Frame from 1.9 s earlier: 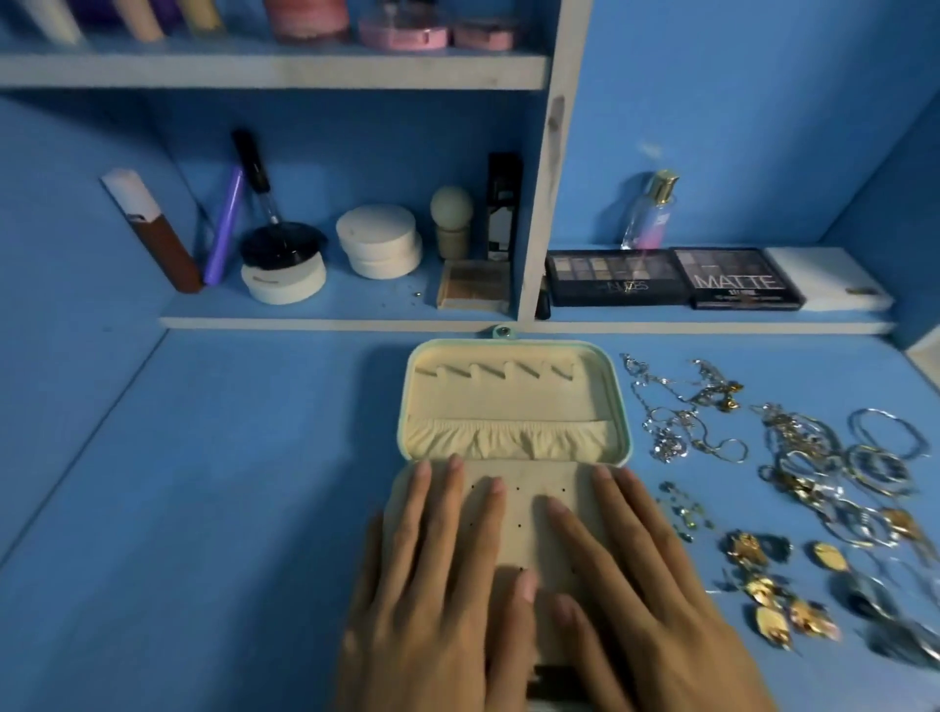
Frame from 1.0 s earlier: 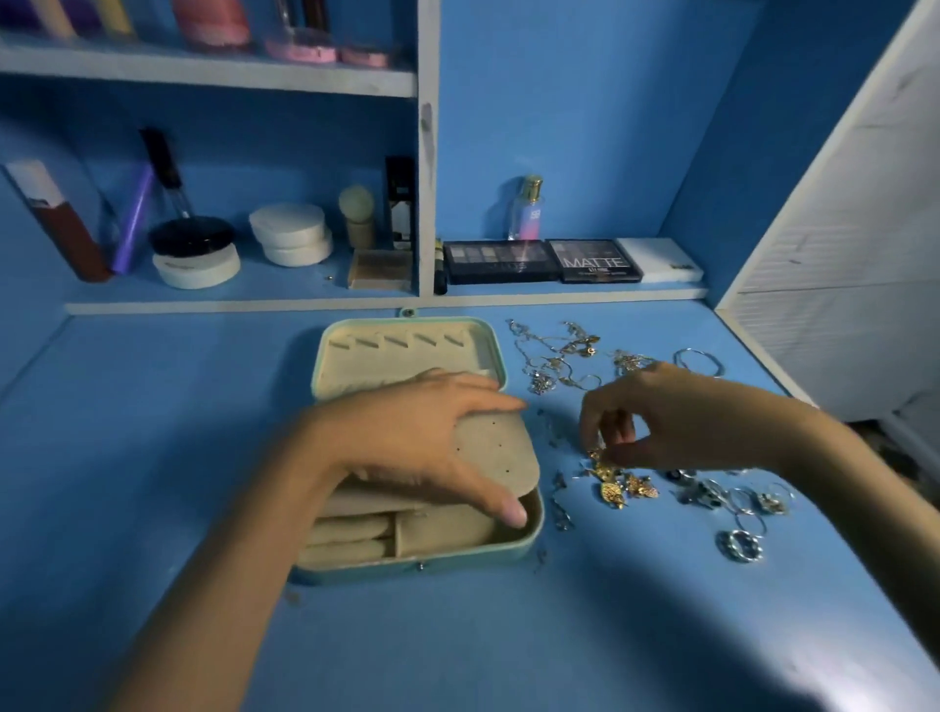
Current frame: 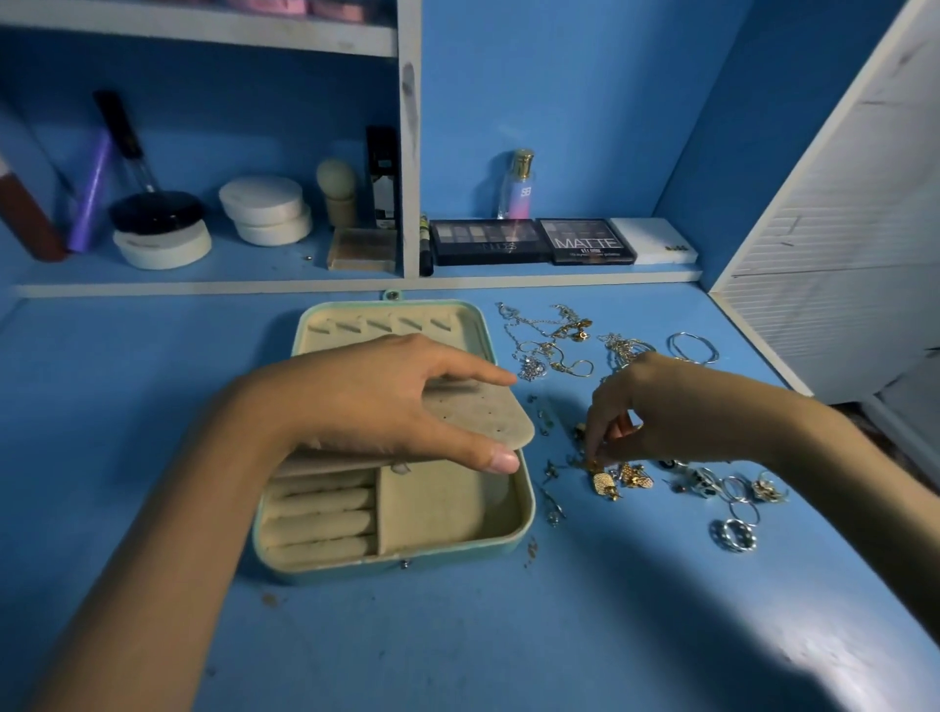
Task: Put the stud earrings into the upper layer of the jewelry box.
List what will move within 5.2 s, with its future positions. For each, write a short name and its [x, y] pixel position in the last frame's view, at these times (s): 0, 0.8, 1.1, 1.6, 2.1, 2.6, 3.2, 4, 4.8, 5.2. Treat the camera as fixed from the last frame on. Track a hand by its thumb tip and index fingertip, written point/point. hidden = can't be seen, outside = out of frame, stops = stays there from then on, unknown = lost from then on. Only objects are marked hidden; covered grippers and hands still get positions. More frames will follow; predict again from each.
jewelry box's cream perforated earring panel: [404, 423] [383, 314] [397, 334] [397, 334] [396, 325] [388, 313] [390, 316] [393, 318] [391, 317] [385, 339]
silver triangular stud earring: hidden [476, 248] [461, 257] [454, 286] [464, 276] [470, 285] [480, 280] [483, 282] [482, 282] [496, 331]
left hand: [527, 472]/[545, 378] [457, 264]/[483, 239] [453, 254]/[479, 267] [456, 289]/[458, 268] [441, 264]/[440, 231] [465, 256]/[467, 242] [489, 263]/[473, 239] [494, 267]/[473, 242] [495, 264]/[474, 239] [496, 321]/[475, 310]
right hand: [590, 457]/[572, 462] [481, 258]/[482, 251] [470, 268]/[465, 259] [460, 278]/[449, 267] [477, 281]/[468, 264] [473, 279]/[471, 285] [508, 265]/[497, 270] [545, 393]/[539, 396] [554, 392]/[549, 398] [544, 318]/[537, 323]

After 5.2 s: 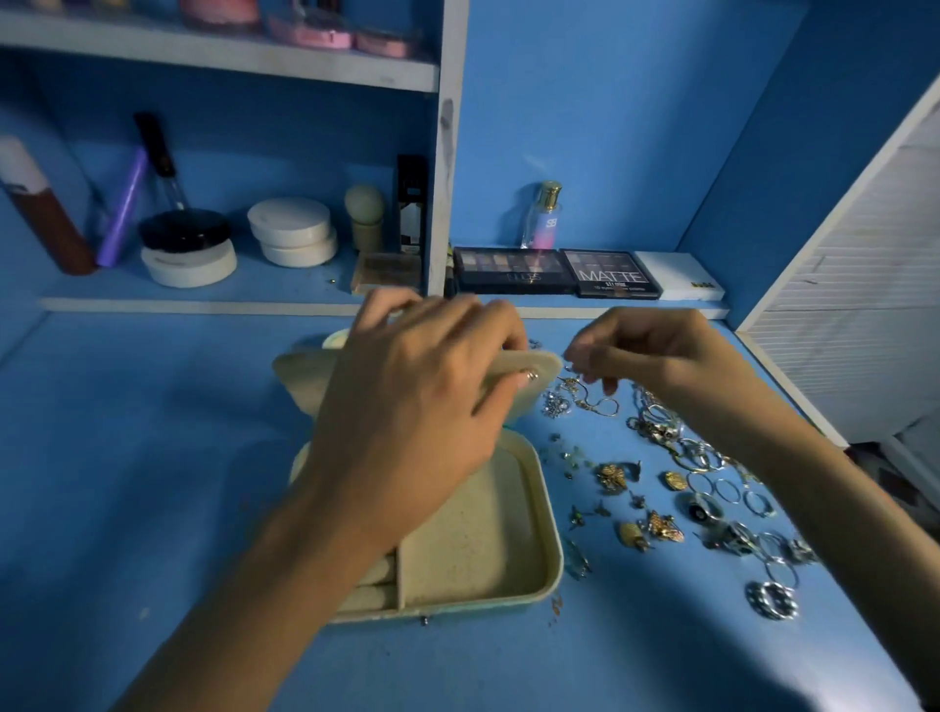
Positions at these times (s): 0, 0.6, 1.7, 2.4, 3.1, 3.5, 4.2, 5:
jewelry box's cream perforated earring panel: [419, 382] [415, 443] [411, 442] [415, 443] [421, 373] [417, 378] stops
silver triangular stud earring: [530, 374] hidden hidden hidden [515, 345] stops
left hand: [532, 366]/[511, 353] [511, 425]/[496, 442] [510, 422]/[497, 434] [514, 421]/[500, 438] [492, 331]/[499, 294] [466, 328]/[473, 305] stops
right hand: [575, 359]/[569, 364] [535, 421]/[528, 426] [542, 429]/[527, 435] [523, 443]/[525, 447] [569, 452]/[558, 453] [617, 501]/[594, 508] [639, 475]/[618, 477] [642, 482]/[626, 468]

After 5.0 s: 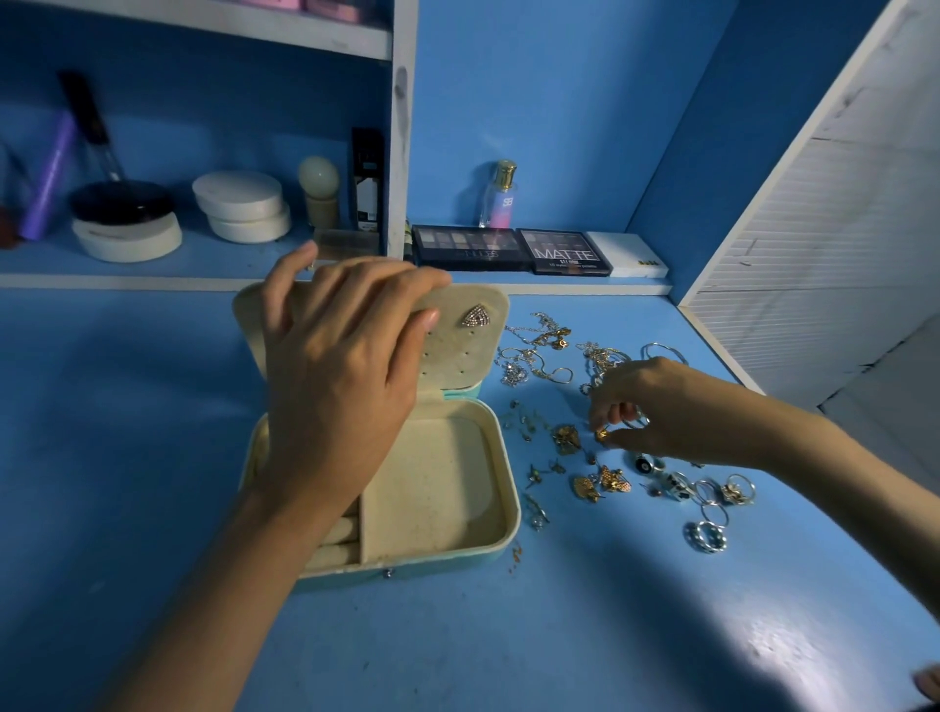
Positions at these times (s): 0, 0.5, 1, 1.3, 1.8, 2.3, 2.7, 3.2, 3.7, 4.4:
silver triangular stud earring: hidden hidden hidden hidden hidden [421, 326] [427, 314] [428, 305] [422, 304] [434, 318]
left hand: [424, 291]/[431, 268] [424, 292]/[430, 270] [391, 304]/[414, 245] [382, 309]/[389, 232] [374, 309]/[390, 244] [371, 318]/[393, 249] [402, 307]/[395, 254] [426, 305]/[396, 265] [417, 297]/[393, 267] [421, 305]/[403, 274]
right hand: [593, 441]/[579, 429] [572, 414]/[550, 422] [513, 379]/[479, 378] [437, 371]/[418, 340] [407, 351]/[398, 337] [434, 323]/[409, 305] [442, 318]/[423, 252] [446, 313]/[432, 232] [441, 294]/[458, 232] [532, 353]/[521, 355]

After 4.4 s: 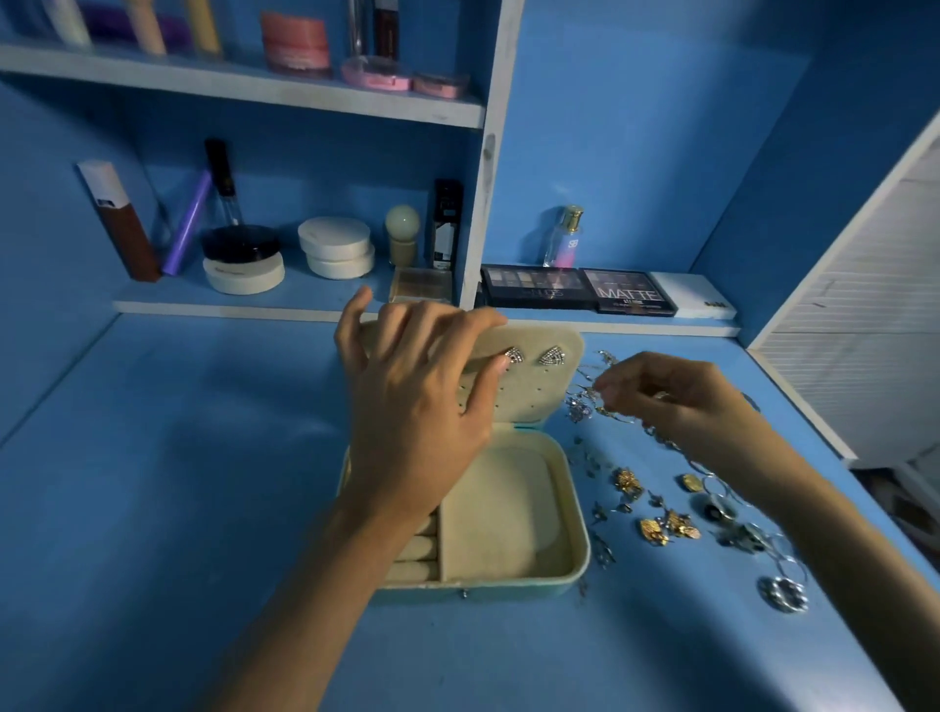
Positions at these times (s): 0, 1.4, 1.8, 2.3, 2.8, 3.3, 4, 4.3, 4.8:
jewelry box's cream perforated earring panel: [464, 373] [465, 376] [465, 375] [464, 376] [464, 375] [464, 374] [464, 374] [463, 373] [472, 424]
left hand: [501, 345]/[487, 316] [499, 339]/[477, 318] [500, 341]/[480, 318] [501, 340]/[478, 321] [499, 341]/[480, 320] [497, 341]/[479, 319] [501, 342]/[479, 320] [499, 342]/[480, 319] [497, 397]/[481, 412]
right hand: [600, 392]/[590, 393] [625, 450]/[620, 456] [604, 453]/[619, 458] [614, 442]/[615, 443] [603, 450]/[599, 443] [621, 440]/[622, 442] [618, 441]/[613, 435] [614, 431]/[609, 430] [538, 404]/[531, 406]

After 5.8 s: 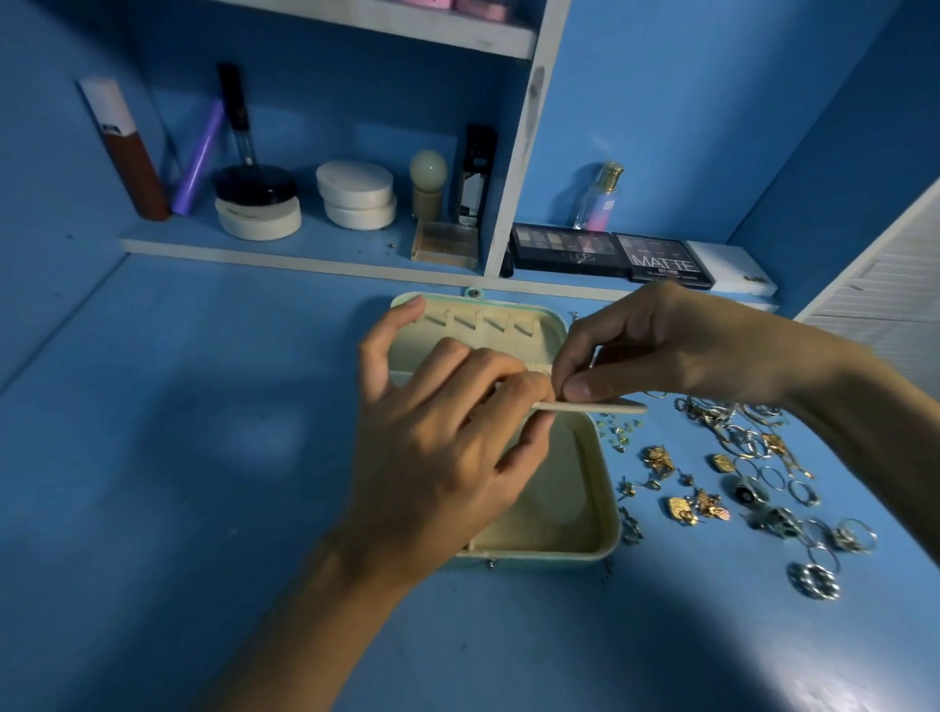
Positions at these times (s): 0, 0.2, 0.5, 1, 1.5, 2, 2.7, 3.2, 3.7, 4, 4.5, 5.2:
jewelry box's cream perforated earring panel: [507, 402] [508, 401] [508, 404] [509, 362] [495, 330] [493, 325] stops
silver triangular stud earring: hidden hidden hidden [559, 364] [556, 303] stops
gold stud earring: [681, 511] [681, 511] [681, 511] [681, 511] [681, 511] [681, 511] [681, 507] [656, 460] [585, 417] [650, 459] [659, 465] [618, 399]
left hand: [530, 373]/[517, 385] [532, 369]/[519, 382] [530, 374]/[517, 386] [537, 341]/[509, 316] [456, 305]/[419, 254] [439, 316]/[435, 242] [432, 318]/[426, 239] [431, 316]/[425, 237] [429, 314]/[424, 237] [435, 312]/[427, 237] stops
right hand: [566, 395]/[552, 404] [573, 395]/[560, 394] [567, 405]/[552, 408] [601, 315]/[587, 325] [643, 372]/[634, 372] [669, 448]/[655, 447] [665, 528]/[666, 500] [659, 473]/[659, 459] [580, 441]/[575, 422] [652, 475]/[647, 455] [665, 468]/[663, 462] [615, 440]/[627, 401]

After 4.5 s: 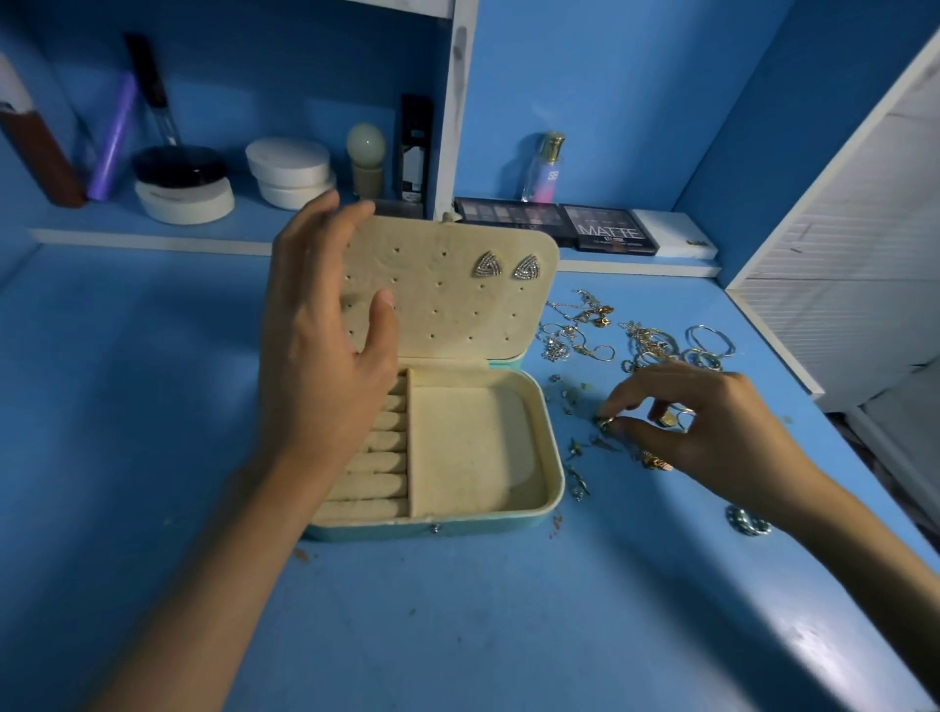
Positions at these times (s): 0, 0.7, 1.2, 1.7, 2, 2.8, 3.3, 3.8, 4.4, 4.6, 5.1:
gold stud earring: [604, 423] [556, 359] [471, 347] [444, 277] [443, 269] [445, 259] stops
left hand: [366, 285]/[348, 203] [368, 282]/[349, 208] [375, 283]/[358, 204] [374, 284]/[355, 208] [374, 284]/[352, 206] [379, 292]/[381, 217] [411, 301]/[428, 264] stops
right hand: [608, 425]/[604, 419] [552, 398]/[563, 360] [467, 352]/[454, 330] [449, 287]/[439, 258] [451, 277]/[449, 259] [452, 260]/[456, 260] [501, 281]/[483, 270] [596, 370]/[586, 371] [562, 385]/[550, 380] [550, 384]/[541, 380] [557, 367]/[554, 368]

